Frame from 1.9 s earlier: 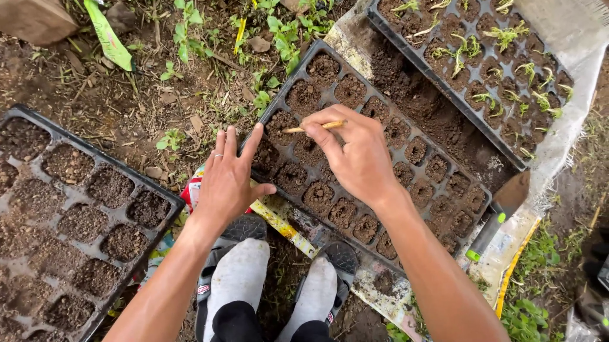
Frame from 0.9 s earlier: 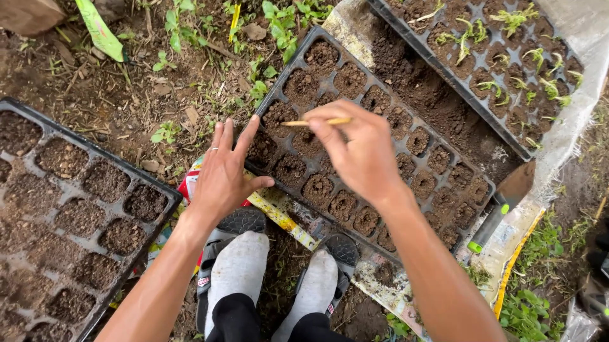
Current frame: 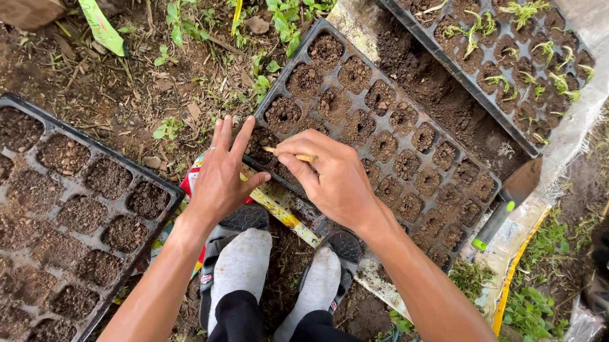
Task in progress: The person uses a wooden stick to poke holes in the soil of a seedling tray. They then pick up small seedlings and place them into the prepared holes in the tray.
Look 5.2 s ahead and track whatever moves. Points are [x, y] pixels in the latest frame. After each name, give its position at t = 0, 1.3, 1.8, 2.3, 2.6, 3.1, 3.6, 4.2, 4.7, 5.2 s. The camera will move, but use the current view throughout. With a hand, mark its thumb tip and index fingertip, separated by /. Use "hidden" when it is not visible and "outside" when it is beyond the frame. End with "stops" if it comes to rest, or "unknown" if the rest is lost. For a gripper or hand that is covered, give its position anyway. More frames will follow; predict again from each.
thin wooden stick: [291, 155] [280, 159] [298, 166] [429, 250] [369, 287] [392, 283] stops
handful of green seedlings: hidden hidden hidden hidden hidden hidden hidden [467, 293] [520, 311] [528, 311]
left hand: [270, 174]/[253, 117] [258, 168]/[250, 122] [263, 172]/[249, 122] [264, 172]/[254, 122] [275, 177]/[268, 129] [286, 178]/[275, 128] [279, 184]/[263, 129] [283, 182]/[269, 128] [289, 179]/[263, 112] [265, 157]/[250, 163]
right hand: [283, 154]/[273, 157] [270, 160]/[261, 163] [285, 171]/[274, 162] [421, 258]/[411, 254] [375, 293]/[389, 308] [430, 309]/[436, 325] [478, 278]/[489, 267] [455, 288]/[461, 279] [515, 313]/[522, 309] [527, 319]/[539, 308]

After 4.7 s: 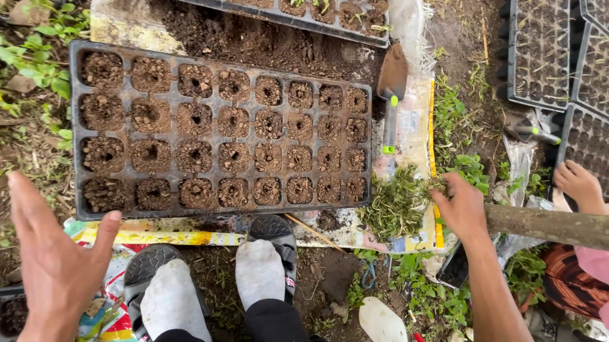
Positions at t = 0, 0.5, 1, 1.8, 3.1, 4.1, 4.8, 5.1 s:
handful of green seedlings: [434, 187] [437, 184] [343, 176] [203, 206] [215, 239] [172, 241] [181, 238] [190, 233]
small green seedling: hidden hidden hidden hidden [295, 141] [365, 105] stops
left hand: [116, 215]/[13, 177] [89, 207]/[87, 219] [189, 188]/[214, 172] [189, 173]/[220, 177] [219, 226]/[236, 205] [174, 225]/[187, 206] [183, 221]/[197, 205] [184, 219]/[205, 203]
right hand: [430, 192]/[436, 184] [438, 191]/[444, 175] [348, 176]/[342, 164] [225, 189]/[208, 179] [315, 127]/[306, 127] [362, 97]/[359, 96] [367, 89]/[365, 84] [348, 92]/[341, 83]

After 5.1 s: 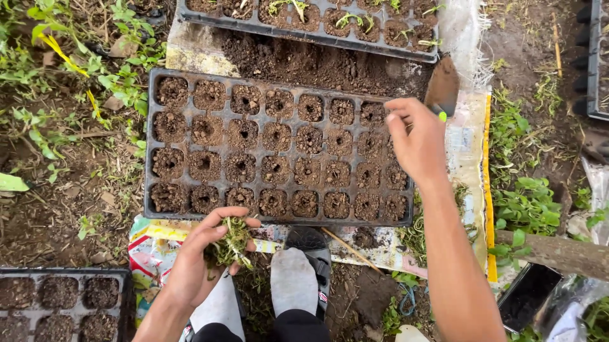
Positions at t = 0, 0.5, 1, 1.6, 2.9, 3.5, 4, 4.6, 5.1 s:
handful of green seedlings: [231, 242] [236, 246] [236, 247] [235, 252] [228, 251] [240, 252] [239, 252] [237, 251] [242, 256]
small green seedling: hidden hidden hidden [252, 230] [402, 147] [415, 152] [405, 148] stops
left hand: [227, 230]/[247, 216] [235, 242]/[251, 211] [245, 237]/[253, 217] [248, 231]/[248, 236] [237, 230]/[239, 238] [245, 234]/[248, 237] [246, 235]/[247, 238] [243, 232]/[246, 239] [250, 235]/[254, 235]
right hand: [388, 116]/[382, 106] [245, 243]/[242, 231] [250, 238]/[253, 232] [261, 224]/[262, 221] [406, 158]/[400, 140] [412, 151]/[414, 142] [407, 151]/[402, 139] [398, 153]/[401, 143] [259, 237]/[251, 227]

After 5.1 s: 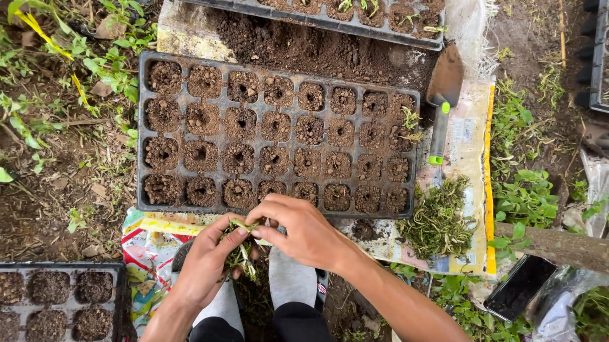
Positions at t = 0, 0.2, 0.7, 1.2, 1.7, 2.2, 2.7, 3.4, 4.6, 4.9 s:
handful of green seedlings: [241, 250] [239, 248] [236, 252] [225, 255] [222, 256] [223, 254] [228, 256] [236, 258] [238, 253] [241, 257]
small green seedling: [247, 226] [254, 227] [272, 220] [413, 167] [407, 167] [401, 166] [396, 158] stops
left hand: [249, 229]/[253, 229] [246, 234]/[252, 230] [243, 226]/[245, 237] [230, 226]/[238, 237] [225, 229]/[235, 236] [226, 228]/[236, 236] [230, 232]/[240, 235] [235, 236]/[249, 200] [254, 237]/[257, 237] [260, 240]/[258, 246]
right hand: [258, 232]/[249, 221] [263, 227]/[255, 221] [275, 222]/[271, 212] [413, 168]/[417, 159] [405, 171]/[410, 163] [401, 169]/[405, 163] [366, 174]/[366, 167] [255, 240]/[256, 234] stops

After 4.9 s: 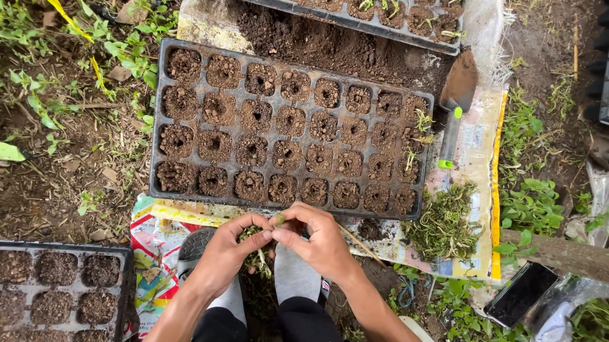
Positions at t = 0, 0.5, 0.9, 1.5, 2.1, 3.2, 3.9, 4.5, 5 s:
handful of green seedlings: [255, 247] [255, 251] [249, 248] [252, 248] [253, 255] [254, 228] [266, 233] [265, 242] [269, 246]
small green seedling: [278, 219] [313, 204] [416, 197] [412, 200] [416, 200] [408, 205] stops
small green seedling: hidden hidden hidden hidden hidden hidden [288, 228] [292, 222] [304, 216]
left hand: [274, 232]/[273, 237] [274, 237]/[269, 244] [264, 234]/[260, 238] [266, 232]/[264, 239] [261, 228]/[268, 237] [258, 211]/[275, 200] [283, 231]/[279, 225] [289, 237]/[282, 240] [293, 242]/[286, 247]
right hand: [273, 232]/[271, 223] [318, 207]/[310, 200] [419, 200]/[420, 194] [413, 204]/[415, 197] [409, 200]/[413, 191] [269, 235]/[271, 231] [291, 222]/[288, 219] [297, 214]/[293, 212] [315, 207]/[311, 206]

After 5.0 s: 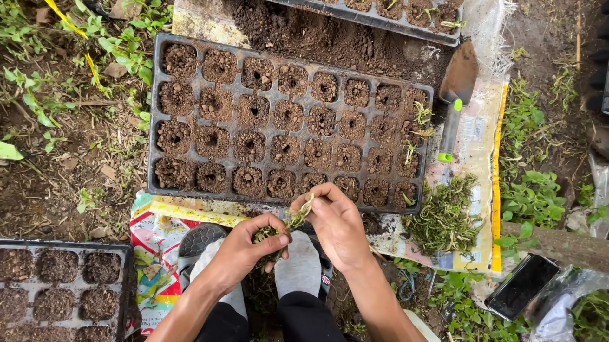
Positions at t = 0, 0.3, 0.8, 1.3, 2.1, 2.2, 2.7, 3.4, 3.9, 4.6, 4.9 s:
handful of green seedlings: [267, 242] [257, 238] [221, 243] [225, 242] [240, 241] [242, 242] [252, 234] [250, 238] [257, 238] stops
small green seedling: [302, 211] [355, 165] [405, 104] [396, 97] [402, 92] [397, 95] stops
left hand: [291, 237]/[284, 243] [276, 231]/[274, 236] [229, 221]/[233, 228] [234, 223]/[239, 231] [246, 222]/[255, 225] [246, 218]/[261, 216] [238, 198]/[267, 188] [252, 205]/[273, 216] [264, 211]/[263, 225] [274, 225]/[273, 228] [277, 227]/[274, 231]
right hand: [313, 203]/[309, 201] [360, 166]/[359, 164] [400, 106]/[399, 101] [395, 99]/[392, 97] [401, 93]/[403, 81] [404, 98]/[407, 84] [263, 235]/[261, 217] [259, 226]/[257, 221] [275, 216]/[272, 213] [277, 215]/[272, 209] [275, 216]/[271, 215]

